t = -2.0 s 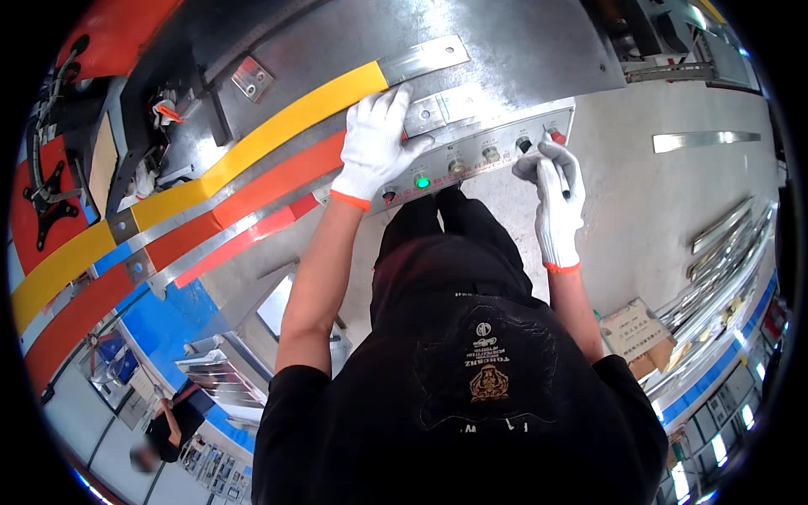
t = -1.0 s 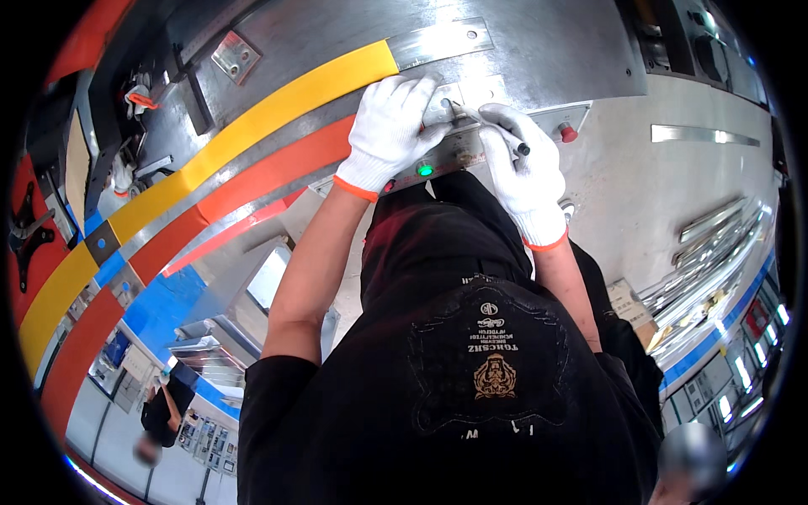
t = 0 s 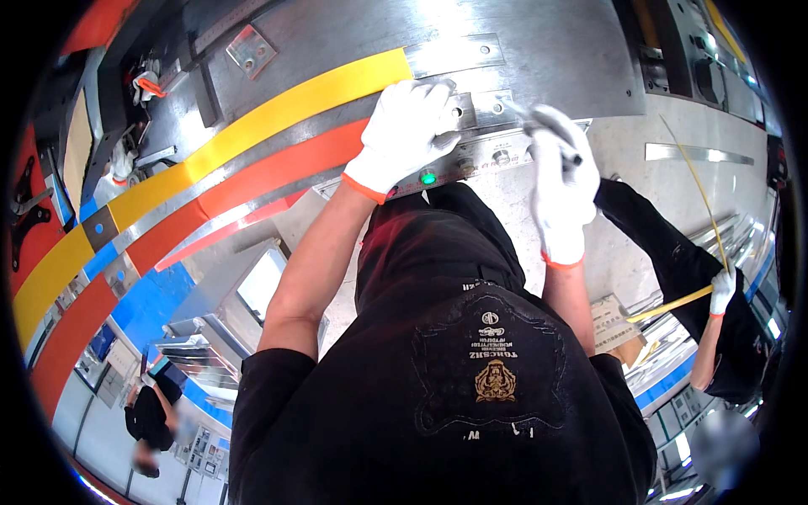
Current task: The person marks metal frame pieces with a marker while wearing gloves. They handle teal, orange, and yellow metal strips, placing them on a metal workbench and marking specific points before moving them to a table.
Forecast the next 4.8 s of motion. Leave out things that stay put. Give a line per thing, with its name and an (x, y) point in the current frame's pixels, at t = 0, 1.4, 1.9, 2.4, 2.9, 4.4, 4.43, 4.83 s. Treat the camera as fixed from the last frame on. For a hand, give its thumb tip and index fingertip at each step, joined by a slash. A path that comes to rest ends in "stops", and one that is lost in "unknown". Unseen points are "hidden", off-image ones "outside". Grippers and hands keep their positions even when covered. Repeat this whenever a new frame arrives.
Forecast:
yellow-sleeved bent metal strip: (192, 168) (192, 168) (192, 168) (192, 168) (192, 168) (278, 81) (282, 73) (289, 18)
black marker pen: (550, 136) (482, 58) (528, 65) (587, 131) (565, 147) hidden hidden hidden
small metal template plate with hole: (457, 112) (437, 62) (441, 56) (208, 263) (141, 298) hidden hidden hidden
left hand: (451, 129)/(448, 83) (441, 80)/(434, 39) (438, 72)/(431, 35) (217, 257)/(197, 268) (145, 297)/(135, 297) (91, 31)/(105, 30) unknown
right hand: (535, 136)/(537, 111) (471, 55)/(468, 43) (516, 61)/(514, 46) (595, 131)/(593, 123) (547, 150)/(546, 122) (693, 180)/(696, 170) (698, 178)/(701, 168) (727, 140)/(724, 129)

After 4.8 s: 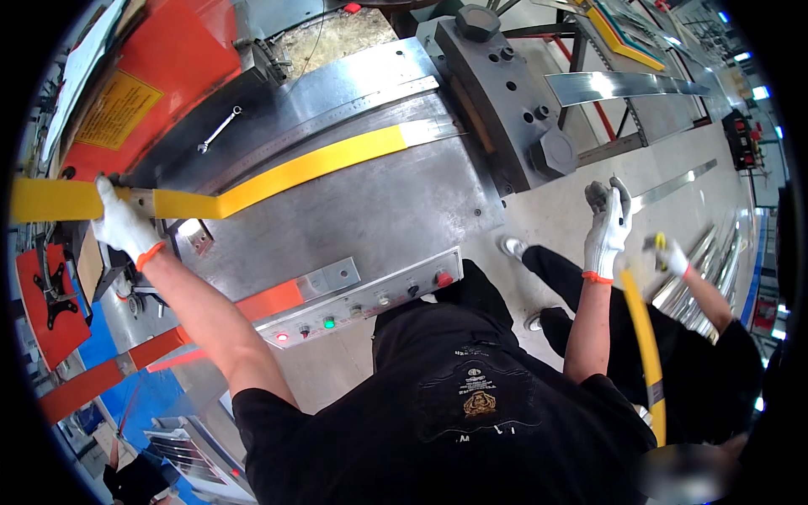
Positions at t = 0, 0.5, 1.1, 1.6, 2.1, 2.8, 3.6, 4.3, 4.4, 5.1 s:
yellow-sleeved bent metal strip: (218, 207) (210, 217) (234, 199) (240, 208) (235, 214) (230, 219) (237, 208) stops
left hand: (104, 177)/(105, 176) (89, 217)/(90, 213) (108, 180)/(106, 185) (100, 204)/(98, 211) (92, 209)/(83, 220) (85, 208)/(79, 225) (101, 200)/(92, 203) unknown
right hand: (615, 193)/(613, 181) (591, 120)/(585, 114) (536, 104)/(523, 101) (526, 94)/(511, 107) (533, 112)/(527, 119) (535, 128)/(533, 120) (534, 112)/(522, 117) (538, 106)/(523, 110) stops

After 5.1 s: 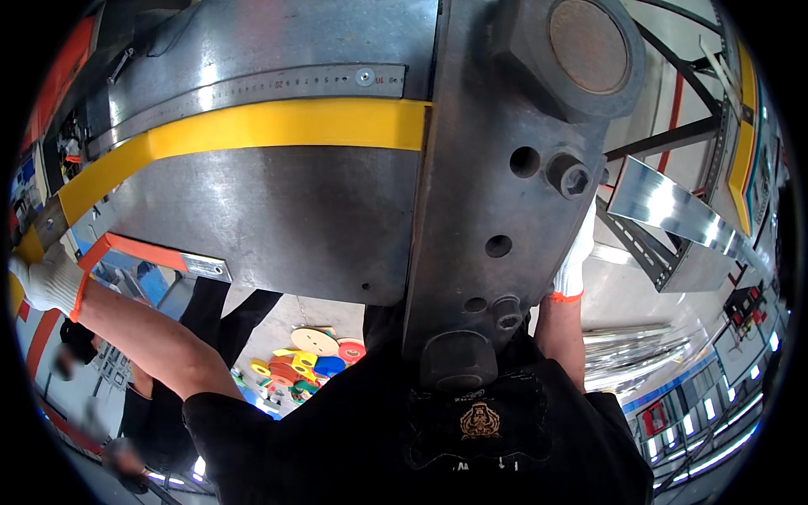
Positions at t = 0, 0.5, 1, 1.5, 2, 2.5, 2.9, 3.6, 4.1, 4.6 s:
yellow-sleeved bent metal strip: (151, 146) (151, 149) (146, 152) (145, 150) (146, 149) (146, 148) (146, 146) (111, 202) (106, 208) (122, 182)
right hand: (581, 191)/(569, 174) (570, 200)/(558, 184) (575, 203)/(559, 184) (582, 200)/(560, 175) (578, 194)/(559, 171) (567, 185)/(553, 162) (594, 177)/(586, 155) (596, 191)/(583, 183) (587, 150)/(566, 144) (578, 133)/(543, 122)

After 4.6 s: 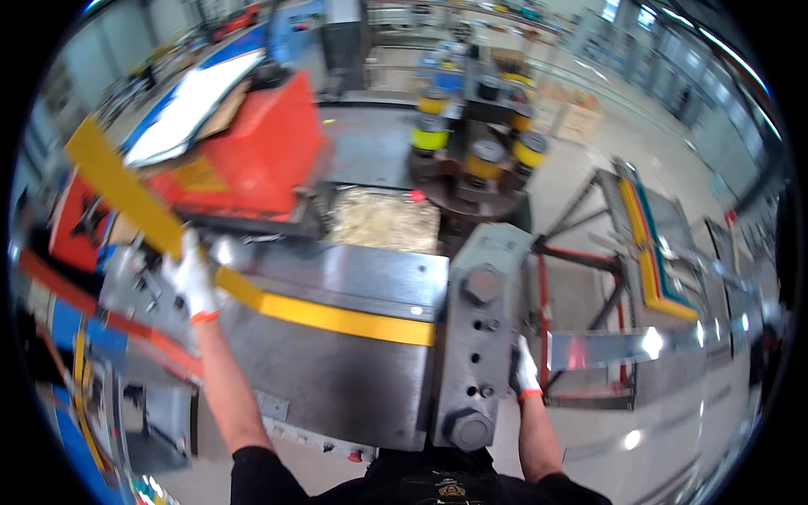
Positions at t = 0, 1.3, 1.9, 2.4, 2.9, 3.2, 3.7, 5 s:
yellow-sleeved bent metal strip: (261, 303) (268, 302) (268, 305) (202, 409) (345, 487) (594, 399) (617, 349) hidden
small metal offcut: hidden hidden hidden (513, 395) (561, 430) (596, 457) (620, 467) outside
left hand: (190, 234)/(188, 232) (184, 229)/(184, 225) (185, 228)/(190, 216) (63, 332)/(71, 320) unknown
right hand: (522, 337)/(502, 343) (492, 348)/(489, 350) (479, 344)/(480, 335) (520, 393)/(516, 399) (566, 431)/(564, 431) (598, 460)/(596, 454) (622, 470)/(621, 466) outside

